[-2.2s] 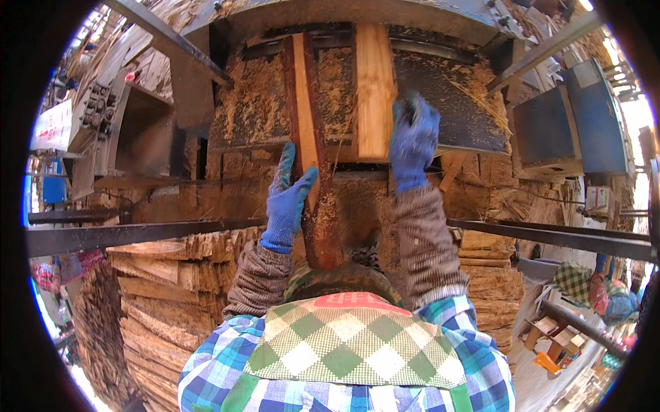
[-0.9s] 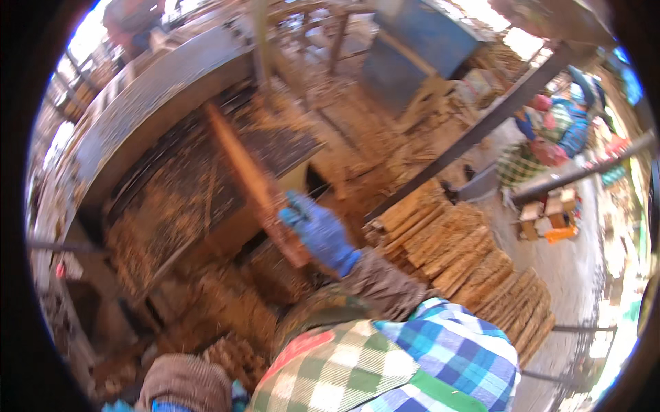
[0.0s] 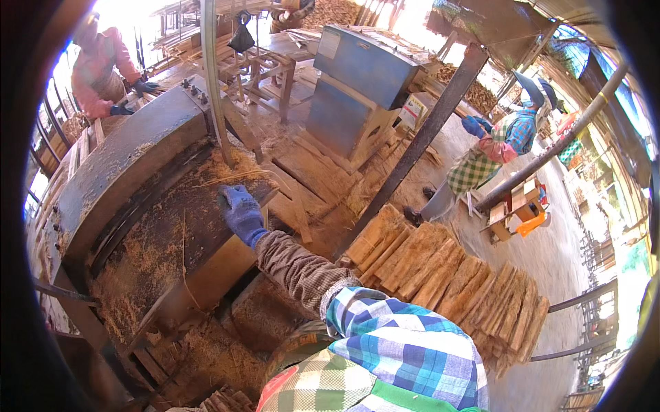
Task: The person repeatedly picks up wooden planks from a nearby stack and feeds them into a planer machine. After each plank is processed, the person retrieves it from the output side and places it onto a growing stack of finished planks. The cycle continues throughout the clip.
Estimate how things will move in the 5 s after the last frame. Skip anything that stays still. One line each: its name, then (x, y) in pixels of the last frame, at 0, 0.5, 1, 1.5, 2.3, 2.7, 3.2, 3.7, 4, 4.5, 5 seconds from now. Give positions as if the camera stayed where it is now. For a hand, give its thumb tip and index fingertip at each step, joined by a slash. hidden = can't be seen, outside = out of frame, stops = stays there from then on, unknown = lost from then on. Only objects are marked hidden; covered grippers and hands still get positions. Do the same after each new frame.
right hand: (222, 199)/(221, 190) (232, 218)/(231, 207) (255, 245)/(253, 234) (255, 256)/(251, 246) (248, 259)/(244, 247) (161, 315)/(147, 304) (209, 186)/(212, 185) (245, 244)/(239, 229) outside/(183, 406) outside outside

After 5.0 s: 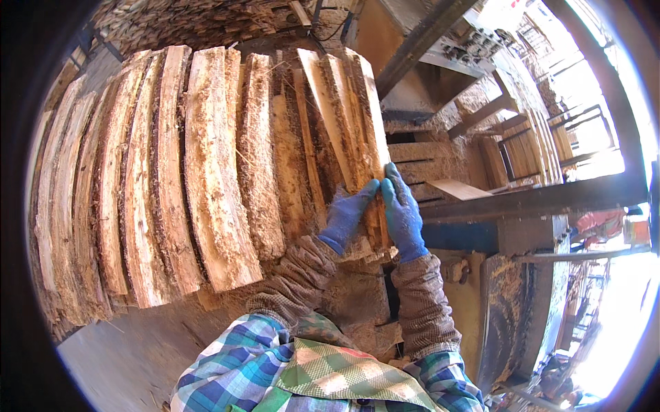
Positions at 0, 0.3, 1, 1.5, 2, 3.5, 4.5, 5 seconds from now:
bunch of wooden planks: (353, 139) (357, 207) (439, 359) (474, 351) (471, 334) (461, 320) (463, 326) (478, 328)
wide wooden plank: hidden hidden hidden hidden hidden hidden (465, 391) (480, 368)
left hand: (375, 185)/(369, 184) (362, 277)/(355, 257) (408, 363)/(434, 360) (489, 332)/(483, 343) (473, 309)/(470, 330) (468, 313)/(461, 335) (465, 322)/(459, 334) (482, 324)/(475, 336)
right hand: (386, 183)/(388, 169) (381, 264)/(386, 242) (402, 404)/(447, 374) (474, 358)/(499, 352) (427, 368)/(444, 361) (488, 378)/(491, 377) (434, 403)/(439, 398) (461, 383)/(463, 378)

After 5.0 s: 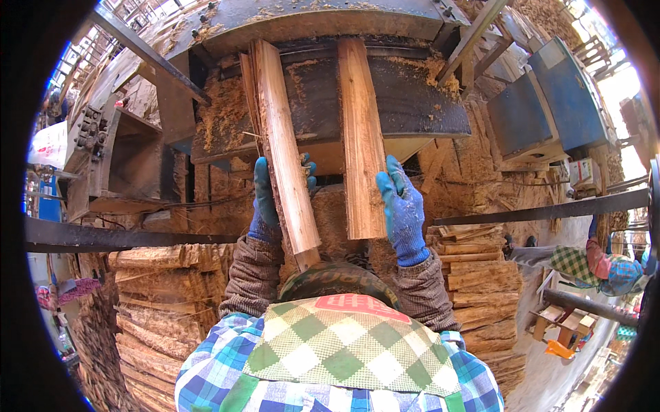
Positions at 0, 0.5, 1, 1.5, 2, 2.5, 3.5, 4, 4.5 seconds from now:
bunch of wooden planks: (283, 152) (279, 150) (284, 151) (297, 168) (297, 153) (294, 149) hidden hidden hidden
wide wooden plank: (362, 139) (357, 100) (347, 44) hidden hidden hidden hidden hidden hidden
wide knotty wooden plank: hidden hidden hidden (337, 147) (363, 124) (352, 63) hidden hidden hidden
rough-edged wooden plank: hidden hidden hidden hidden hidden hidden (382, 132) (371, 77) hidden
left hand: (256, 163)/(299, 152) (254, 170)/(291, 157) (252, 169)/(296, 155) (276, 173)/(304, 170) (274, 159)/(308, 156) (270, 168)/(306, 159) (308, 149)/(288, 132) (303, 164)/(286, 139) (309, 149)/(295, 130)
right hand: (382, 175)/(390, 160) (380, 117)/(394, 105) (380, 83)/(391, 78) (368, 206)/(375, 180) (386, 173)/(391, 157) (380, 85)/(392, 77) (403, 178)/(409, 159) (397, 90)/(408, 82) (375, 123)/(384, 107)

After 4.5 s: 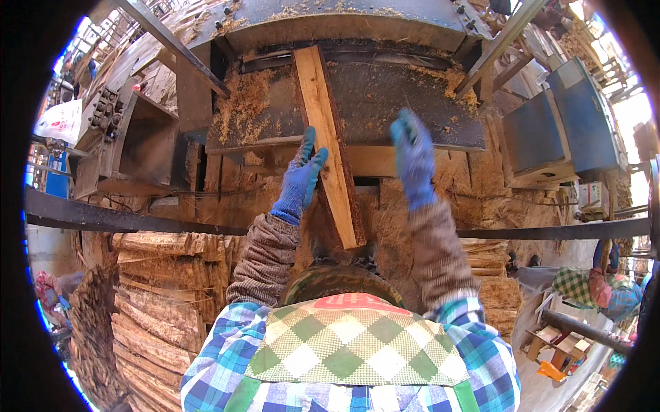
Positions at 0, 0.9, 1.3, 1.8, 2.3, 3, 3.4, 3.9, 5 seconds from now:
bark-edged wooden plank: (328, 144) (401, 129) (393, 77) hidden hidden hidden hidden hidden hidden
bunch of wooden planks: hidden hidden hidden (163, 241) (163, 241) (198, 260) (239, 264) (308, 189) (337, 147)
narrow wooden plank: hidden hidden hidden hidden hidden hidden hidden (338, 163) (434, 146)
left hand: (325, 150)/(311, 130) (310, 109)/(304, 100) (325, 110)/(314, 101) (338, 115)/(321, 101) (281, 286)/(284, 279) (196, 278)/(212, 247) (269, 302)/(276, 264) (288, 191)/(304, 180) (337, 148)/(350, 142)
right hand: (392, 130)/(402, 115) (416, 160)/(424, 150) (420, 95)/(427, 85) (416, 81)/(422, 78) (237, 246)/(214, 221) (288, 295)/(261, 260) (369, 330)/(345, 311) (335, 254)/(352, 219) (448, 195)/(449, 182)

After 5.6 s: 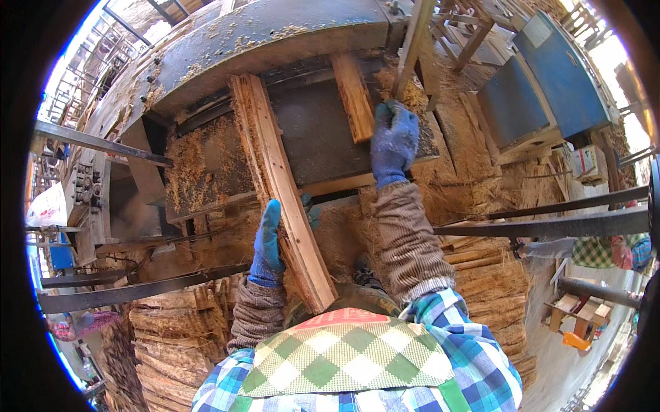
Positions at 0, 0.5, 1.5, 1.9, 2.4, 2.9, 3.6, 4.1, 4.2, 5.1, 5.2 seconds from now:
bunch of wooden planks: (278, 191) (272, 210) (267, 198) (270, 193) hidden hidden hidden hidden hidden hidden hidden
knotty wooden plank: hidden (294, 194) (323, 126) (309, 75) hidden hidden hidden hidden hidden hidden hidden
knotty wooden plank: hidden hidden hidden hidden (315, 205) (330, 170) (308, 74) hidden hidden hidden hidden
thin wooden plank: hidden hidden hidden hidden (287, 199) (281, 197) (284, 194) (328, 202) (346, 192) (325, 81) (325, 81)
left hand: (269, 204)/(292, 194) (243, 226)/(266, 210) (246, 209)/(273, 187) (245, 209)/(271, 185) (284, 209)/(280, 191) (278, 208)/(262, 184) (282, 208)/(265, 183) (306, 216)/(306, 192) (286, 203)/(288, 183) (219, 168)/(212, 163) (224, 168)/(214, 165)
right hand: (383, 112)/(391, 106) (330, 221)/(333, 198) (356, 135)/(363, 121) (353, 110)/(365, 101) (343, 255)/(348, 231) (356, 206)/(360, 185) (354, 113)/(362, 102) (356, 252)/(365, 227) (372, 240)/(381, 216) (365, 113)/(373, 103) (363, 121)/(370, 109)

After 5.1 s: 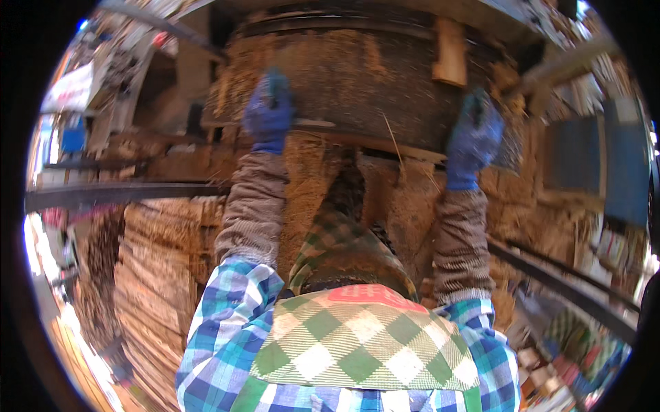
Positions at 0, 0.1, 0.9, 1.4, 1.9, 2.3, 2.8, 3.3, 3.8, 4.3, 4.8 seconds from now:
bunch of bark-edged planks: hidden hidden (153, 320) (153, 320) (131, 291) (197, 291) (264, 173) (310, 153) (326, 130) (309, 129) (321, 136)
bark-edged wooden plank: hidden hidden hidden hidden hidden hidden hidden (395, 167) (441, 152) (448, 83) hidden
left hand: (286, 83)/(277, 74) (291, 85)/(280, 78) (289, 281)/(293, 270) (248, 342)/(253, 328) (219, 349)/(222, 326) (185, 330)/(184, 301) (253, 261)/(289, 220) (277, 181)/(320, 181) (305, 142)/(337, 140) (296, 148)/(327, 145) (265, 156)/(303, 138)
right hand: (471, 97)/(481, 92) (466, 104)/(476, 96) (257, 285)/(241, 267) (196, 346)/(180, 357) (149, 332)/(133, 313) (263, 332)/(251, 301) (302, 313)/(311, 257) (386, 243)/(387, 247) (439, 217)/(431, 225) (471, 106)/(482, 111) (449, 124)/(461, 118)

